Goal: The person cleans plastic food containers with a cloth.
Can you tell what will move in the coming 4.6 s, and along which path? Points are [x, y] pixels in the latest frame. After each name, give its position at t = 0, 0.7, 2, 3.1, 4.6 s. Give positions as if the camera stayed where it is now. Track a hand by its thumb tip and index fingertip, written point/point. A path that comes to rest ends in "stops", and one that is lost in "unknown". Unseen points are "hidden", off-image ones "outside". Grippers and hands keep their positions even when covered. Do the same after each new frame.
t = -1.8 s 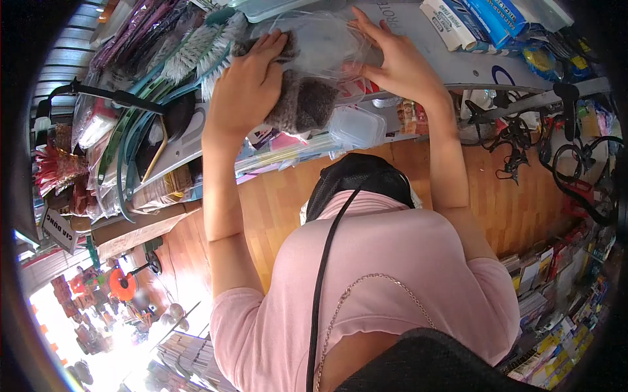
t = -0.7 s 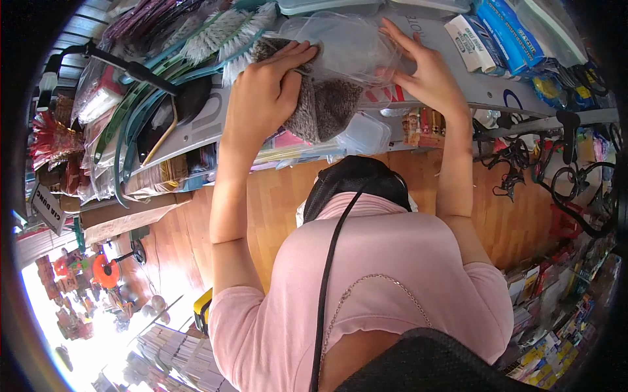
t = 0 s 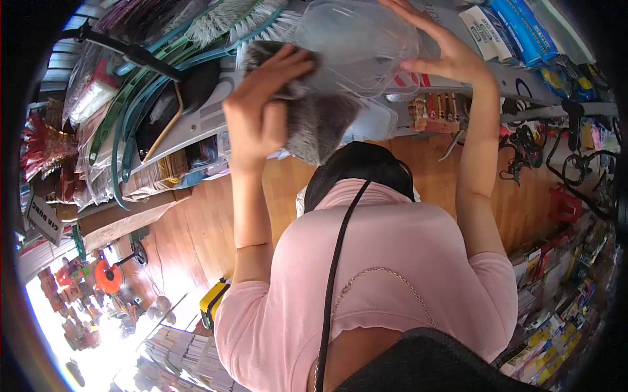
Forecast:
grey knitted cloth: [309, 108] [249, 122] [197, 184] [291, 198] [403, 47]
large clear plastic lid: [373, 120] [373, 120] [364, 118] [480, 134] [370, 45]
left hand: [273, 94]/[299, 61] [218, 113]/[195, 88] [153, 177]/[157, 151] [294, 223]/[306, 142] [407, 63]/[409, 31]
right hand: [401, 73]/[385, 0] [390, 84]/[381, 30] [369, 138]/[379, 103] [485, 207]/[458, 93] [427, 60]/[429, 43]

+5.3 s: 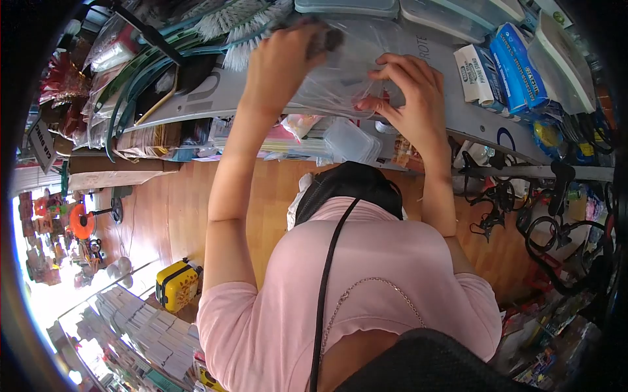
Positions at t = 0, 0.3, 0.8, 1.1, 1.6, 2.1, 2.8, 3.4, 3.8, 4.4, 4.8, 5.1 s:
grey knitted cloth: [324, 41] [356, 86] [313, 64] [349, 61] [359, 60] [368, 61] [361, 47] [347, 44] [371, 72] [367, 53] [280, 25] [201, 32]
large clear plastic lid: [341, 71] [335, 66] [340, 64] [333, 61] [339, 58] [341, 59] [344, 61] [349, 61] [340, 59] [338, 58] [339, 56] [354, 34]
left hand: [321, 55]/[323, 26] [341, 100]/[358, 66] [312, 83]/[312, 49] [338, 78]/[350, 48] [353, 81]/[358, 57] [366, 80]/[370, 55] [356, 57]/[357, 34] [345, 59]/[354, 37] [368, 83]/[378, 61] [352, 65]/[364, 50] [274, 36]/[282, 13] [213, 25]/[203, 10]
right hand: [360, 106]/[379, 79] [365, 100]/[382, 74] [366, 91]/[383, 72] [374, 88]/[387, 72] [376, 86]/[387, 73] [379, 84]/[389, 74] [383, 79]/[390, 72] [389, 79]/[391, 70] [388, 77]/[391, 70] [387, 79]/[392, 72] [384, 76]/[388, 70] [408, 50]/[409, 46]

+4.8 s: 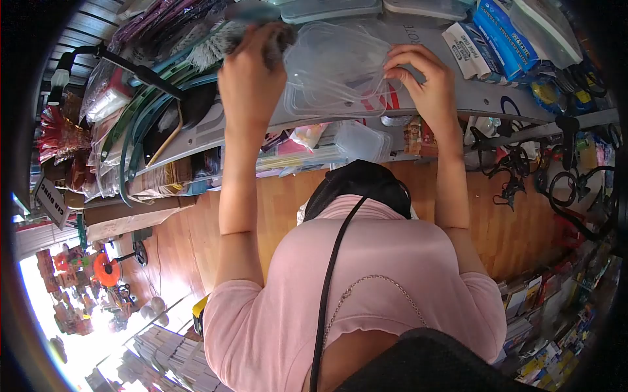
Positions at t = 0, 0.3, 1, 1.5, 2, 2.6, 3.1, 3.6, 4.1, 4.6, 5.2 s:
grey knitted cloth: [275, 41] [200, 61] [210, 68] [366, 58] [315, 48] [368, 74] [286, 65] [369, 65] [372, 48] [376, 54] [340, 58]
large clear plastic lid: [339, 61] [348, 36] [338, 59] [332, 60] [342, 62] [337, 61] [336, 64] [335, 63] [337, 60] stops
left hand: [272, 53]/[274, 30] [211, 53]/[196, 39] [223, 62]/[210, 47] [371, 69]/[364, 45] [319, 57]/[316, 32] [367, 92]/[378, 74] [283, 85]/[298, 59] [366, 81]/[372, 61] [385, 58]/[375, 36] [382, 65]/[381, 51] [352, 73]/[338, 61]
right hand: [386, 72]/[389, 65] [405, 43]/[405, 39] [376, 66]/[409, 26] [356, 99]/[375, 21] [354, 97]/[379, 19] [362, 105]/[396, 8] [353, 100]/[380, 17] [357, 104]/[387, 11] stops

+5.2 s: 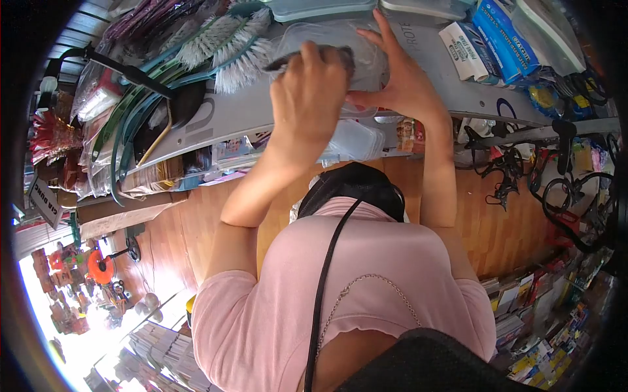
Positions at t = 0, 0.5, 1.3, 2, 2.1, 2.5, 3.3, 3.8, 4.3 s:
grey knitted cloth: [332, 57] [293, 49] [354, 61] [299, 49] [318, 67] [323, 37] [202, 144] [175, 171] [162, 179]
large clear plastic lid: [332, 57] [333, 61] [329, 59] [332, 63] [332, 62] [334, 64] [334, 85] stops
left hand: [344, 72]/[330, 61] [291, 62]/[283, 52] [356, 82]/[365, 66] [303, 55]/[295, 39] [315, 73]/[309, 56] [318, 34]/[311, 26] [195, 145]/[189, 129] [161, 180]/[156, 165] [148, 189]/[146, 172]
right hand: [351, 101]/[387, 12] [349, 103]/[387, 10] [352, 104]/[388, 6] [346, 102]/[388, 7] [344, 99]/[388, 8] [346, 99]/[386, 8] [398, 88]/[421, 59] [340, 149]/[349, 126] [340, 152]/[346, 132]

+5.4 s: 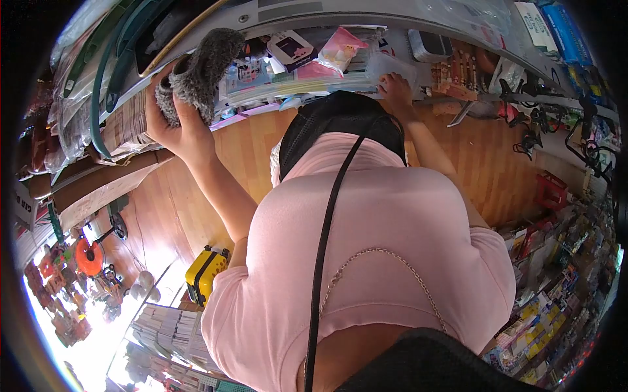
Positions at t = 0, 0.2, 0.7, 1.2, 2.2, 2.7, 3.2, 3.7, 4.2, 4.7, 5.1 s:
grey knitted cloth: [199, 76] [199, 76] [191, 89] [194, 85] [198, 83] [199, 84] [206, 81] [324, 63] [473, 114] [491, 146] [474, 123]
small clear plastic lid: [391, 72] [391, 71] [380, 66] [380, 64] [381, 62] [381, 64] [395, 73] [442, 114] [452, 91] [484, 116] [470, 128]
left hand: [175, 88]/[172, 65] [173, 87]/[169, 65] [166, 106]/[163, 81] [172, 98]/[170, 75] [178, 96]/[175, 73] [179, 94]/[175, 71] [186, 92]/[185, 67] [322, 68]/[319, 36] [472, 122]/[492, 107] [486, 150]/[501, 135] [470, 136]/[474, 118]
right hand: [379, 87]/[382, 80] [377, 88]/[381, 79] [362, 81]/[380, 49] [365, 83]/[379, 46] [369, 80]/[383, 44] [372, 81]/[385, 44] [388, 72]/[417, 49] [474, 108]/[442, 80] [481, 88]/[457, 54] [517, 114]/[491, 78] [491, 115]/[477, 90]

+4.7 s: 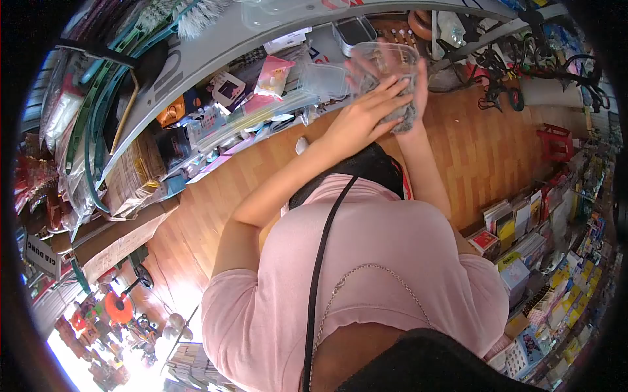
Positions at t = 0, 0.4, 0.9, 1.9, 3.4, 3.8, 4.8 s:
grey knitted cloth: [400, 110] [379, 94] [379, 88] [364, 81] [374, 95] [381, 120] [336, 101]
small clear plastic lid: [385, 82] [386, 102] [378, 104] [364, 106] [359, 120] [391, 92] [336, 90]
left hand: [396, 116]/[407, 92] [379, 109]/[379, 90] [375, 102]/[377, 81] [364, 91]/[361, 72] [380, 99]/[373, 68] [398, 141]/[397, 115] [347, 118]/[337, 97]
right hand: [423, 61]/[378, 41] [406, 78]/[375, 61] [399, 78]/[377, 62] [399, 75]/[371, 64] [390, 94]/[358, 71] [424, 70]/[394, 45] [356, 64]/[322, 61]

